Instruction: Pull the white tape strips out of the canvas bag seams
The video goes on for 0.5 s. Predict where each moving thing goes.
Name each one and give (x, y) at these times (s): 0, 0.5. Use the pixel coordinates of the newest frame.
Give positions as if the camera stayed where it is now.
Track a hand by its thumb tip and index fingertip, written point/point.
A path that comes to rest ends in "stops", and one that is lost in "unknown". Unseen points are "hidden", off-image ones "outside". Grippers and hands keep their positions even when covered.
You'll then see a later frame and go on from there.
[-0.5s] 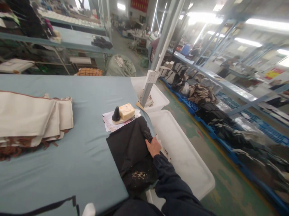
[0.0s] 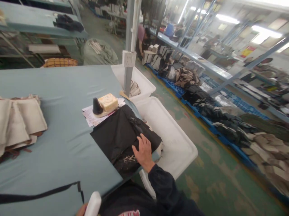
right hand: (133, 146)/(136, 138) (125, 176)/(125, 166)

